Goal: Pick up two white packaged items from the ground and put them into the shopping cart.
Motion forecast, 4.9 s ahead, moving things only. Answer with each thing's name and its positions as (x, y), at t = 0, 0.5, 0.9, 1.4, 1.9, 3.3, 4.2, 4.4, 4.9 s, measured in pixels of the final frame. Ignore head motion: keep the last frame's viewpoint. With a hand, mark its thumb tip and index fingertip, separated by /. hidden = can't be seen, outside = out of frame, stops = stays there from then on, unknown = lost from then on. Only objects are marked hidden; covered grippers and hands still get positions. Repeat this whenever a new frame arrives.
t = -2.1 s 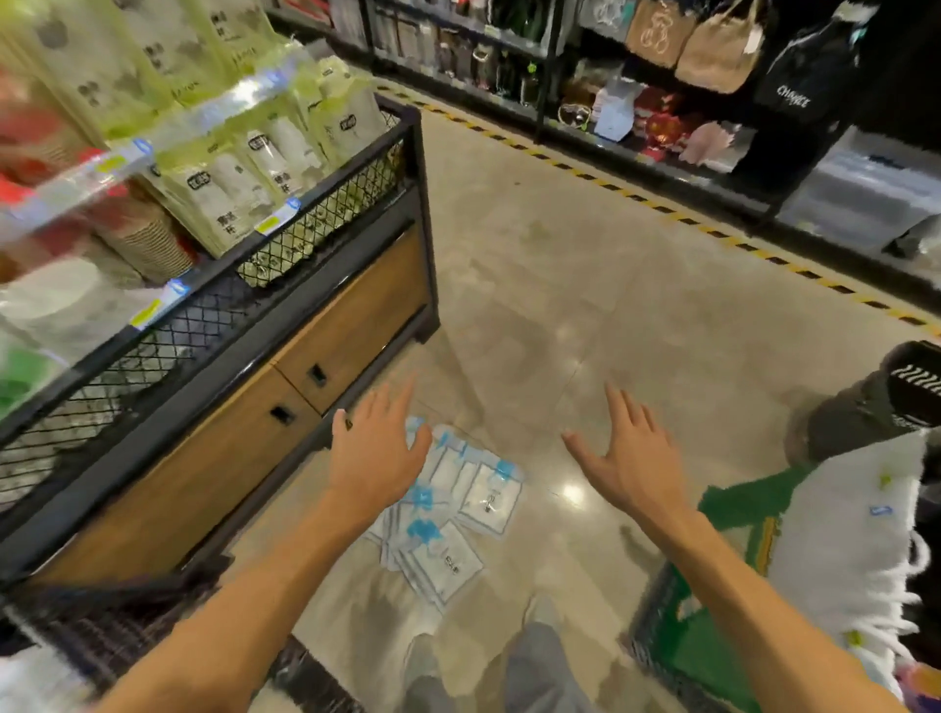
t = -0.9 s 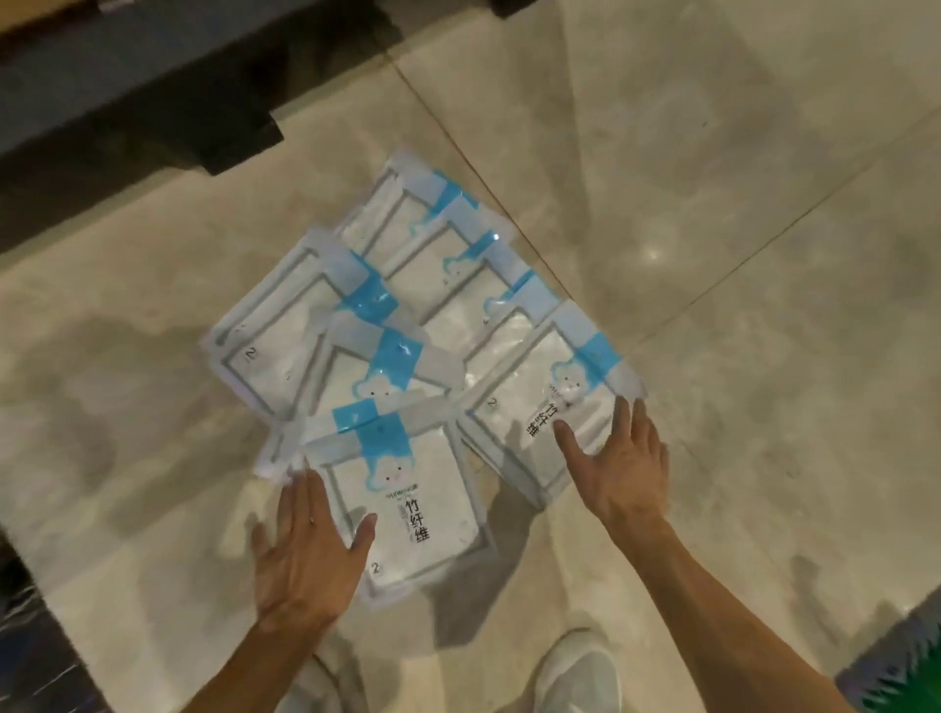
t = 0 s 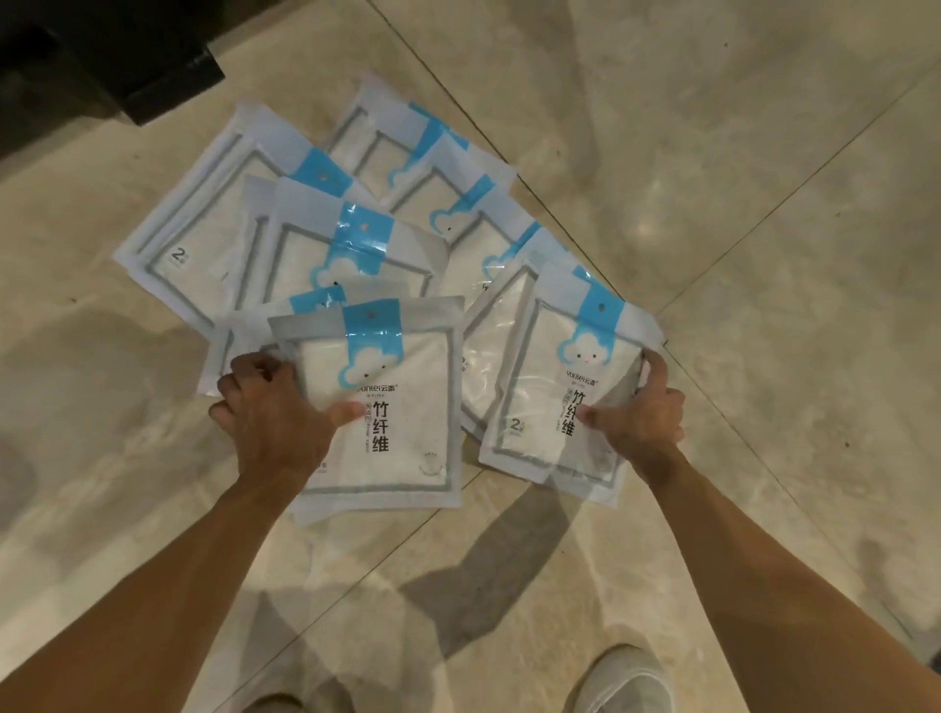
white cloth packet with blue cloud label: (572, 385) (600, 391) (625, 407) hidden hidden hidden hidden hidden hidden
left hand: (361, 407)/(283, 382) (361, 405)/(343, 375) (353, 420)/(340, 394) unknown
right hand: (575, 410)/(644, 360) (599, 421)/(627, 407) (645, 432)/(649, 412) unknown

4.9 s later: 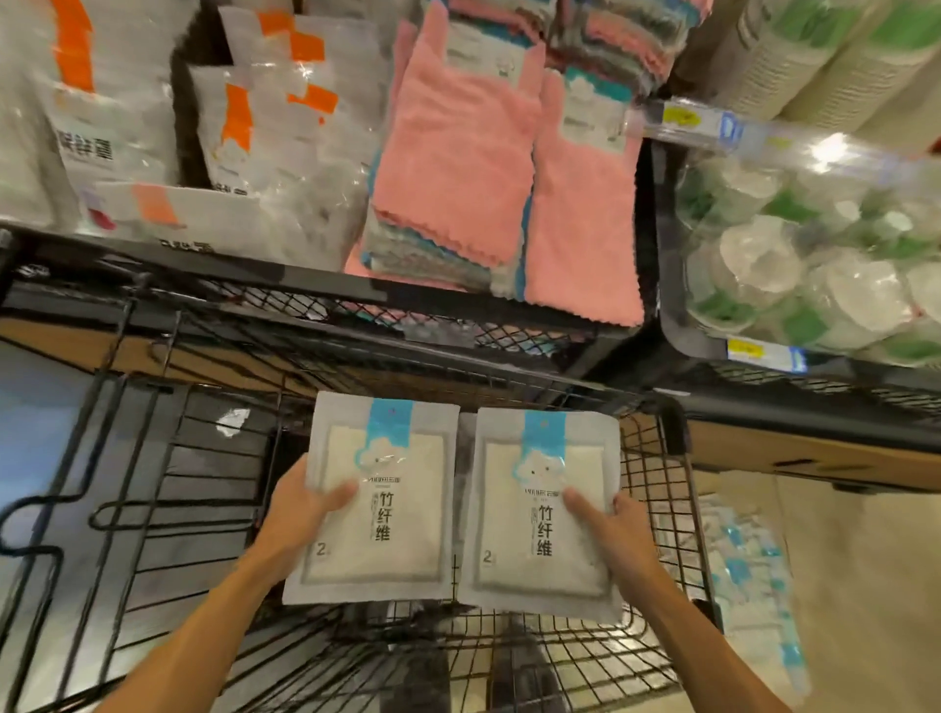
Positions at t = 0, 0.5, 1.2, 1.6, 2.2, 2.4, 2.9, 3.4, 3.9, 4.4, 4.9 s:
white cloth packet with blue cloud label: (378, 498) (403, 467) (410, 469) (415, 496) (415, 496) (415, 496) (415, 496) (415, 496) hidden hidden hidden
white cloth packet with blue cloud label: (543, 513) (506, 481) (499, 479) (518, 494) (518, 494) (518, 494) (518, 494) hidden hidden hidden hidden
left hand: (370, 486)/(350, 462) (385, 479)/(370, 458) (386, 475)/(374, 439) (385, 461)/(372, 420) (414, 368)/(379, 315) (447, 287)/(397, 231) outside unknown
right hand: (563, 498)/(573, 496) (523, 475)/(531, 482) (514, 475)/(552, 463) (527, 468)/(556, 431) (568, 414)/(609, 358) (643, 351)/(680, 274) outside unknown

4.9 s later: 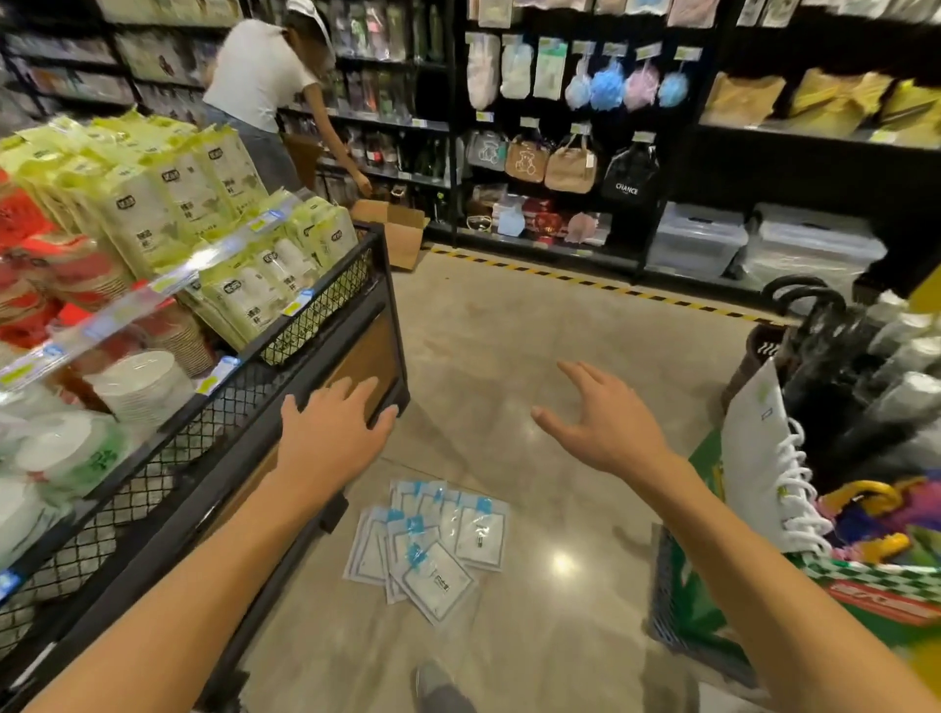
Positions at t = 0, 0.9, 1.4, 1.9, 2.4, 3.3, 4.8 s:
white cloth packet with blue cloud label: (437, 579) (437, 579) (437, 579) (437, 579) (440, 574) (411, 551) (320, 393)
white cloth packet with blue cloud label: (481, 535) (481, 535) (481, 535) (481, 535) (481, 535) (483, 528) (423, 367)
left hand: (395, 404)/(374, 374) (403, 413)/(389, 415) (411, 490)/(397, 485) (413, 558)/(397, 556) (425, 578)/(395, 559) (406, 555)/(392, 563) (302, 397)/(286, 393)
right hand: (533, 404)/(561, 356) (500, 388)/(518, 369) (490, 446)/(501, 429) (494, 510)/(506, 496) (485, 535)/(510, 511) (493, 535)/(500, 532) (434, 364)/(432, 359)

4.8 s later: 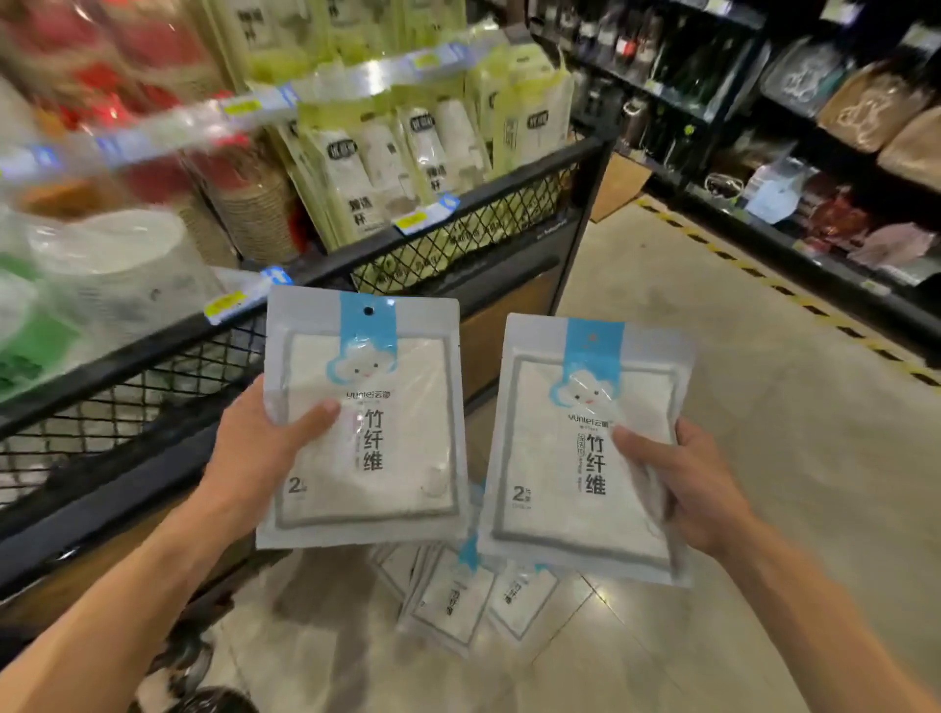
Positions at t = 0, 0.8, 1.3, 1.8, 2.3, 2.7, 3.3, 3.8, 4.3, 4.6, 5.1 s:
white cloth packet with blue cloud label: (366, 419) hidden hidden hidden hidden hidden hidden outside outside outside outside
white cloth packet with blue cloud label: (591, 448) hidden hidden hidden hidden hidden hidden outside outside outside outside

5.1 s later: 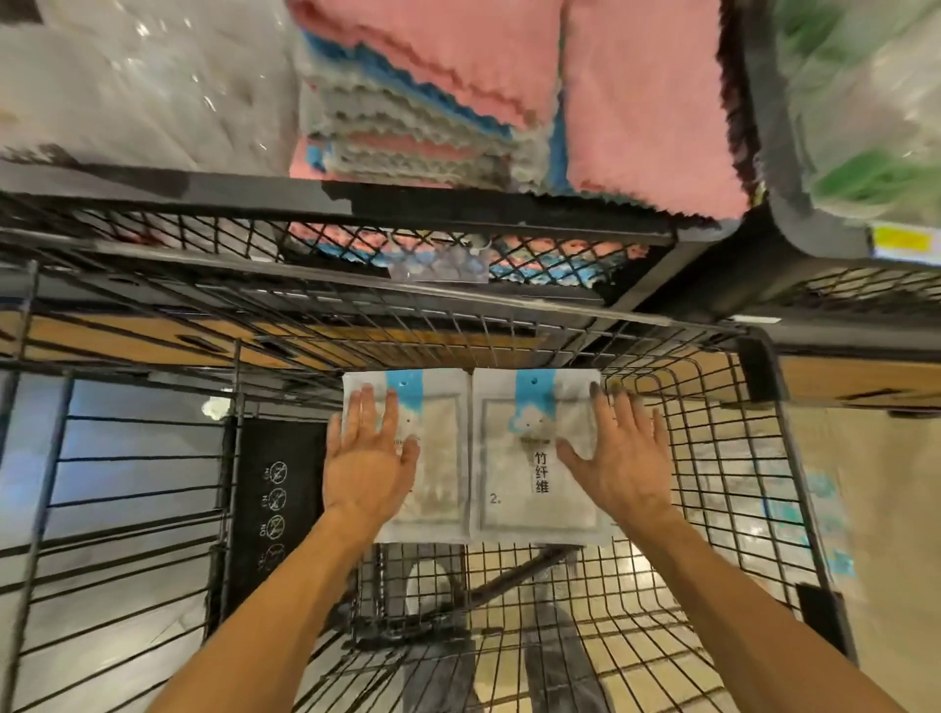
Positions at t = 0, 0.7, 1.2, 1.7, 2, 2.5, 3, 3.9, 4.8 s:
left hand: (407, 432)/(383, 387) (665, 243)/(561, 120) unknown
right hand: (556, 432)/(600, 378) outside unknown

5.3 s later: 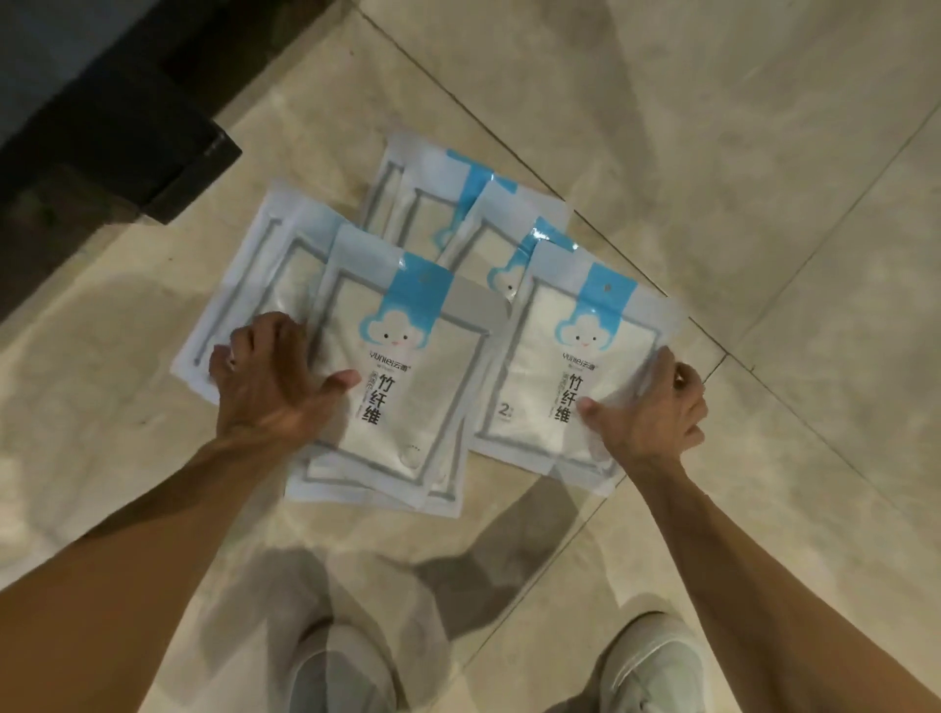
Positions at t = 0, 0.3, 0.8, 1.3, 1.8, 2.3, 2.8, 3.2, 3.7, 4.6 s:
white cloth packet with blue cloud label: (394, 368) (393, 366) (368, 359) hidden hidden hidden hidden hidden hidden hidden
white cloth packet with blue cloud label: (573, 368) (581, 372) (621, 379) hidden hidden hidden hidden hidden hidden hidden
left hand: (353, 370)/(292, 340) (353, 365)/(300, 348) (333, 396)/(326, 350) unknown
right hand: (574, 401)/(653, 359) (586, 395)/(622, 380) (659, 387)/(648, 379) unknown

